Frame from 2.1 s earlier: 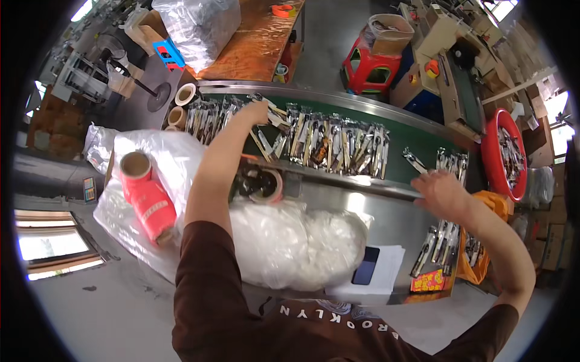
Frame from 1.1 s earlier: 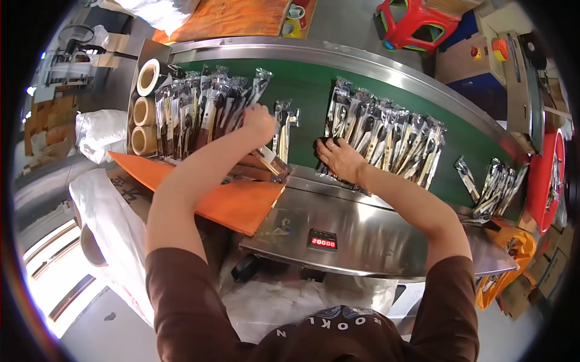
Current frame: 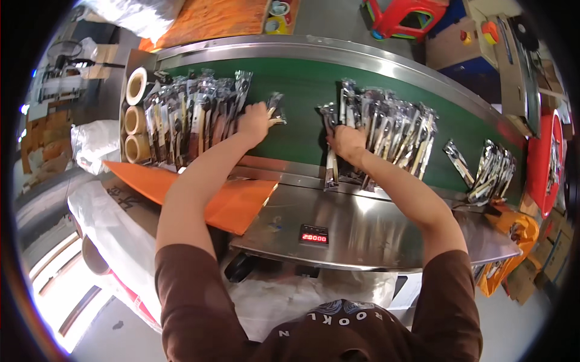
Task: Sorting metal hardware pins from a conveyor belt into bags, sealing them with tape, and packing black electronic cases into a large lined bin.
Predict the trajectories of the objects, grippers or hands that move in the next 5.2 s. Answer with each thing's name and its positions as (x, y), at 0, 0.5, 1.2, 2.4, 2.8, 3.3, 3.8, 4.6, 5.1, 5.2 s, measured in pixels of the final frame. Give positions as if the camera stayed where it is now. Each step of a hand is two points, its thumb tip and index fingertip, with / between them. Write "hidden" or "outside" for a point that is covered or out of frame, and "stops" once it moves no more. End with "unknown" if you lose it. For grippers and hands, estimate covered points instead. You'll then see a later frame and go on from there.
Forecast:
bundle of wrapped utensil packets: (385, 136) (367, 138) (376, 108) (58, 207) (69, 163) (93, 122) (106, 8) hidden hidden hidden
left hand: (271, 120)/(262, 112) (302, 125)/(267, 124) (415, 108)/(403, 85) (32, 216)/(43, 213) (56, 162)/(62, 153) (90, 124)/(99, 116) (96, 16)/(104, 15) unknown
right hand: (327, 139)/(338, 140) (366, 119)/(374, 116) (426, 79)/(386, 81) (33, 220)/(43, 205) (47, 178)/(55, 147) (73, 136)/(89, 116) (96, 8)/outside unknown

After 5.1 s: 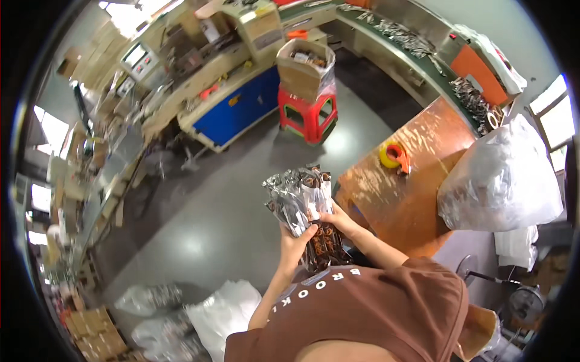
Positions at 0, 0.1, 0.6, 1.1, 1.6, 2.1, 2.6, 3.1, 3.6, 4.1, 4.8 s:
bundle of wrapped utensil packets: (308, 215) (301, 185) (316, 78) (315, 81) (309, 80) (315, 79) (303, 79) hidden hidden hidden hidden
clear plastic bag: (308, 60) (308, 60) (308, 60) (308, 60) (310, 79) (309, 74) (304, 68) (378, 62) (465, 108) (459, 129) (452, 133)
orange tape dispenser with yellow roll: (394, 157) (394, 157) hidden hidden hidden hidden hidden hidden (402, 162) (481, 111) (491, 85)
open cardboard box: (305, 71) (305, 71) (305, 71) (305, 71) (305, 71) (307, 72) (305, 63) (344, 30) hidden hidden hidden
left hand: (313, 227)/(300, 210) (306, 195)/(296, 181) (313, 73)/(302, 78) (311, 83)/(309, 89) (327, 98)/(327, 97) (326, 87)/(334, 91) (293, 75)/(292, 84) (371, 60)/(374, 66) (458, 105)/(460, 108) (454, 129)/(451, 131) (451, 137)/(449, 138)
right hand: (317, 216)/(316, 196) (312, 186)/(313, 168) (324, 68)/(324, 73) (304, 68)/(309, 72) (323, 37)/(324, 41) (318, 63)/(302, 75) (307, 48)/(304, 48) (373, 57)/(375, 60) (395, 164)/(385, 178) (471, 118)/(466, 127) (497, 105)/(491, 109)

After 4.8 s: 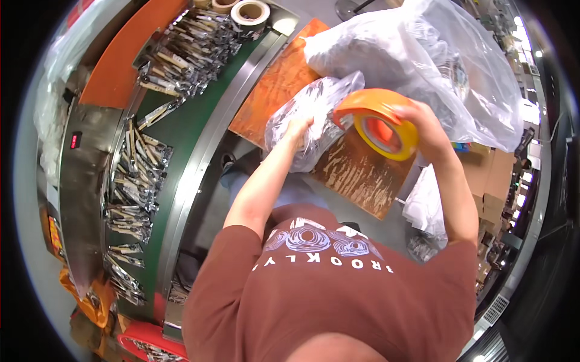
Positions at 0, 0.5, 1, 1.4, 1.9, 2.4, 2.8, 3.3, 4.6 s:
orange tape dispenser with yellow roll: (379, 122) (405, 130) (358, 118) (367, 142) (376, 136) (360, 136) (375, 122) (355, 115) (368, 186)
left hand: (311, 118)/(314, 120) (345, 111)/(347, 111) (312, 101)/(322, 97) (319, 115)/(330, 121) (341, 122)/(332, 109) (309, 112)/(324, 107) (285, 80)/(289, 87) (358, 193)/(357, 185) (354, 192)/(356, 178)
right hand: (397, 104)/(384, 110) (449, 128)/(424, 137) (391, 131)/(380, 118) (390, 157)/(386, 136) (394, 168)/(390, 128) (388, 152)/(381, 125) (388, 109)/(384, 114) (353, 96)/(354, 105) (358, 190)/(372, 190)

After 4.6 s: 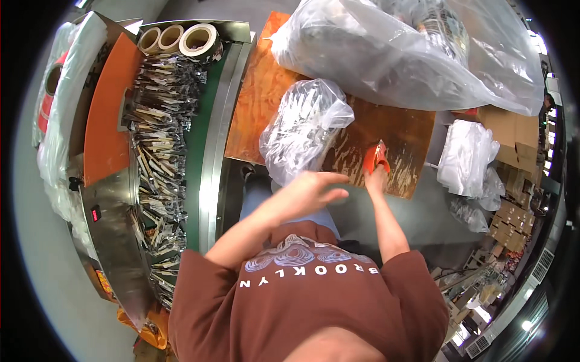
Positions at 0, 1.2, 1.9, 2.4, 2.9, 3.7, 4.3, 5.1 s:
clear plastic bag: (304, 129) (402, 110) (380, 5) (408, 16) hidden hidden hidden hidden
orange tape dispenser with yellow roll: (376, 161) hidden (361, 165) hidden hidden hidden hidden hidden
large translucent plastic sack: (412, 54) (412, 54) (419, 0) (334, 17) (98, 205) stops
bundle of wrapped utensil packets: hidden hidden hidden (145, 253) (148, 247) (157, 245) (181, 223) (151, 239)
left hand: (334, 187)/(335, 171) outside outside outside (155, 183)/(140, 195) (158, 234)/(152, 247) (169, 269)/(171, 271) (137, 213)/(138, 209)
right hand: (365, 168)/(380, 165) (448, 142)/(413, 104) outside outside (176, 185)/(146, 170) (162, 171)/(157, 154) (96, 178)/(96, 176) (47, 109)/(51, 102)

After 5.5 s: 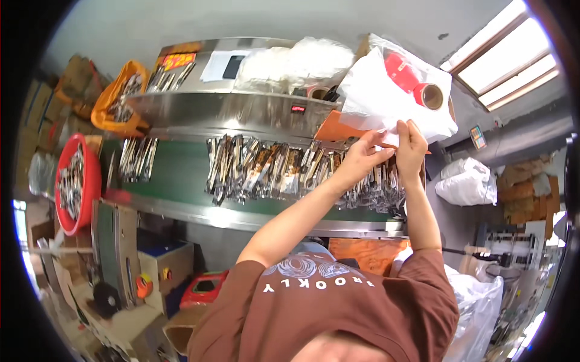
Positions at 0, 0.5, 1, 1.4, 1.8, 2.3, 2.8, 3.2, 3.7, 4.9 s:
clear plastic bag: (381, 104) (281, 202) (238, 333) (198, 323) (188, 331) (207, 320) (192, 336) stops
bundle of wrapped utensil packets: (272, 170) (272, 170) (272, 170) (272, 170) (272, 170) (272, 170) (272, 170) (255, 156) (263, 126) (222, 98)
left hand: (388, 149)/(382, 131) (211, 231)/(219, 232) (239, 353)/(248, 354) (195, 343)/(204, 340) (209, 345)/(215, 340) (239, 326)/(241, 326) (168, 338)/(166, 339) (251, 179)/(223, 173) (258, 170)/(243, 161) (247, 147)/(218, 111)
right hand: (399, 123)/(397, 131) (306, 143)/(303, 146) (220, 292)/(221, 289) (185, 289)/(185, 284) (175, 295)/(185, 295) (214, 300)/(216, 295) (233, 252)/(236, 249) (335, 166)/(357, 169) (298, 164)/(317, 168) (272, 158)/(275, 134)

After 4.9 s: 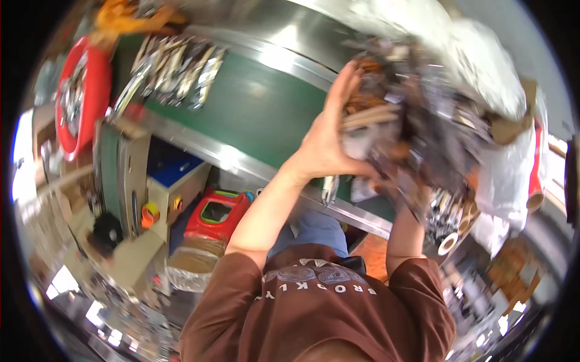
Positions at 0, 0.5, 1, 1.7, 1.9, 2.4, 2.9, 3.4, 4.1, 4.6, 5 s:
bundle of wrapped utensil packets: (412, 122) (166, 271) (205, 268) hidden hidden hidden hidden hidden hidden hidden (195, 293)
single wrapped utensil packet: (330, 188) (330, 188) (330, 188) (359, 174) (391, 184) hidden hidden hidden hidden hidden hidden
bundle of wrapped utensil packets: (432, 203) (432, 203) (432, 203) (432, 203) (432, 203) (432, 203) (416, 191) (381, 161) (398, 153) (306, 218) (171, 305)
left hand: (373, 173)/(344, 73) (178, 289)/(164, 285) (203, 261)/(206, 262) (267, 188)/(264, 176) (358, 143)/(371, 130) (392, 164)/(396, 157) (409, 190)/(396, 163) (360, 156)/(339, 131) (392, 140)/(369, 121) (319, 214)/(291, 189) (175, 275)/(183, 264)
right hand: (375, 161)/(390, 125) (191, 266)/(175, 246) (192, 267)/(197, 253) (345, 189)/(357, 185) (371, 200)/(379, 195) (431, 204)/(439, 204) (408, 191)/(416, 193) (406, 167)/(412, 178) (415, 147)/(405, 143) (332, 189)/(330, 179) (173, 281)/(167, 268)

